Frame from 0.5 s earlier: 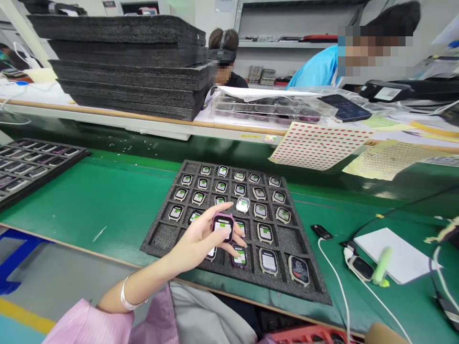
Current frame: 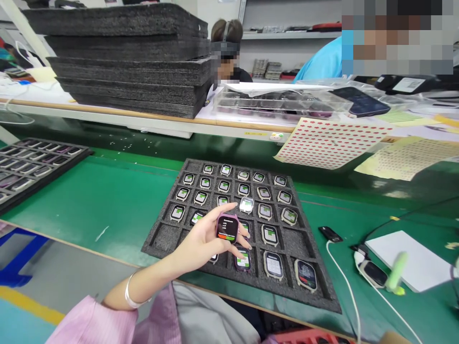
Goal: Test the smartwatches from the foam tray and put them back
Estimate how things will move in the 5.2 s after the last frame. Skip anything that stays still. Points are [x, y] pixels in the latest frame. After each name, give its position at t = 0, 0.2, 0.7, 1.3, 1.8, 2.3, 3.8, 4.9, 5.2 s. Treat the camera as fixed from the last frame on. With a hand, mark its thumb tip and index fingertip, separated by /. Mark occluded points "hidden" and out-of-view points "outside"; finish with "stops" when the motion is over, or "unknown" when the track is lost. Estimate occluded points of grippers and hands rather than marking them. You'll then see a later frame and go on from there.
purple smartwatch: [227, 228] [227, 227] [221, 231] [221, 235] [223, 241] [224, 242] [197, 236] hidden hidden
silver smartwatch: hidden hidden [277, 247] [270, 254] [269, 261] [261, 256] [300, 238] [307, 249] [307, 249]
purple smartwatch: hidden hidden hidden hidden hidden hidden hidden [191, 245] [200, 229]
silver smartwatch: [214, 258] [214, 258] [214, 258] [214, 258] [214, 258] [214, 258] [214, 258] [217, 256] [252, 248]
left hand: [233, 244]/[239, 203] [234, 243]/[239, 203] [226, 240]/[229, 205] [226, 247]/[230, 210] [227, 255]/[233, 215] [237, 255]/[235, 214] [204, 246]/[201, 211] [188, 252]/[193, 240] [200, 244]/[200, 222]

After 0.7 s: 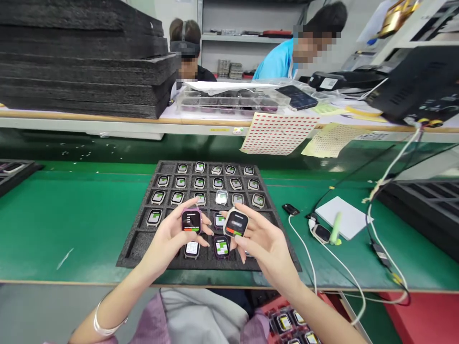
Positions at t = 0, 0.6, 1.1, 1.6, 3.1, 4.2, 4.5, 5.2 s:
purple smartwatch: [191, 222] [193, 225] [194, 230] [194, 230] [173, 232] hidden hidden [139, 246]
silver smartwatch: [236, 224] [231, 231] [231, 237] [225, 235] [264, 215] [267, 222] stops
purple smartwatch: hidden hidden hidden hidden hidden [172, 244] [177, 225] [194, 235]
silver smartwatch: [192, 248] [192, 248] [192, 248] [192, 248] [192, 248] [195, 247] [220, 231] [234, 235]
left hand: [200, 229]/[201, 197] [201, 236]/[202, 202] [203, 243]/[205, 205] [210, 241]/[207, 204] [182, 240]/[177, 208] [169, 251]/[173, 238] [179, 240]/[177, 218] [203, 253]/[203, 225]
right hand: [236, 233]/[235, 201] [231, 242]/[228, 211] [233, 234]/[227, 216] [231, 242]/[225, 212] [261, 221]/[261, 206] [196, 256]/[196, 236] [223, 247]/[219, 219] [232, 226]/[229, 219]

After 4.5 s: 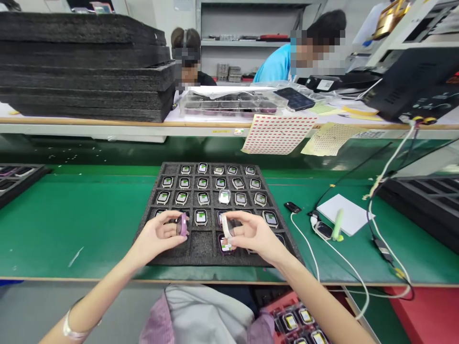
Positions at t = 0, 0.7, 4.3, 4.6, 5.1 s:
purple smartwatch: [184, 225] [201, 233] [142, 247] [199, 231] [206, 233]
silver smartwatch: [226, 226] [239, 230] [237, 226] [234, 226] [232, 227]
left hand: [185, 238]/[183, 218] [210, 250]/[209, 224] [162, 261]/[158, 216] [213, 240]/[208, 209] [214, 235]/[214, 209]
right hand: [229, 244]/[223, 219] [236, 224]/[233, 217] [240, 234]/[238, 207] [238, 227]/[235, 211] [236, 223]/[234, 213]

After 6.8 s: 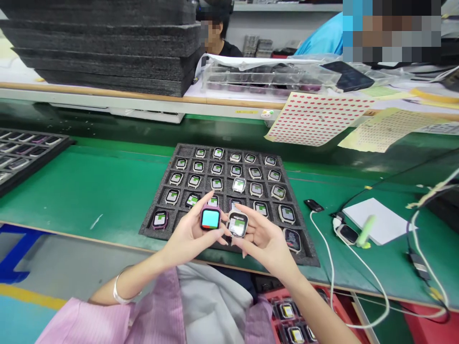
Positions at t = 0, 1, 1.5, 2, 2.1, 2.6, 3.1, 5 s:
purple smartwatch: [210, 219] [183, 225] stops
silver smartwatch: [237, 225] hidden hidden hidden hidden hidden hidden [199, 229]
purple smartwatch: hidden [236, 234] [227, 239] [229, 217] [234, 220] [233, 234] [235, 232] hidden
silver smartwatch: hidden [262, 236] [255, 245] [288, 235] [280, 233] [277, 239] [273, 243] hidden
left hand: [224, 230]/[214, 190] [234, 246]/[233, 232] [224, 243]/[227, 233] [235, 225]/[237, 212] [237, 228]/[241, 213] [242, 251]/[247, 223] [244, 230]/[246, 222] unknown
right hand: [234, 237]/[234, 204] [264, 247]/[261, 228] [252, 253]/[255, 236] [288, 247]/[285, 219] [275, 245]/[276, 219] [279, 231]/[273, 222] [283, 241]/[272, 224] unknown

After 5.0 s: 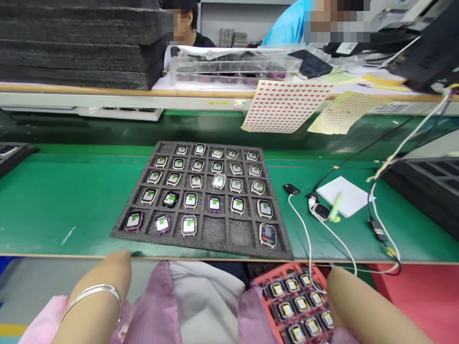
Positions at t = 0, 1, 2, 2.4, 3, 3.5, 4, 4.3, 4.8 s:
silver smartwatch: hidden [243, 222] [252, 230] [255, 231] [252, 231] [253, 239] [249, 234] stops

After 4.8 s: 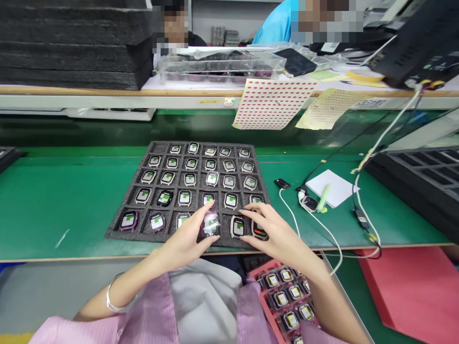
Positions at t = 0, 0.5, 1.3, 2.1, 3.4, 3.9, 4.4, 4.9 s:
silver smartwatch: [260, 229] [262, 227] [237, 228] [238, 226] hidden hidden [284, 211] [239, 222]
left hand: [216, 236]/[215, 202] [223, 240]/[226, 215] [206, 226]/[205, 230] [204, 233]/[205, 239] [214, 232]/[214, 234] [211, 228]/[209, 233] [209, 230]/[207, 236] [209, 230]/[208, 237]
right hand: [246, 234]/[240, 214] [260, 234]/[259, 219] [237, 236]/[236, 212] [243, 223]/[237, 211] unknown

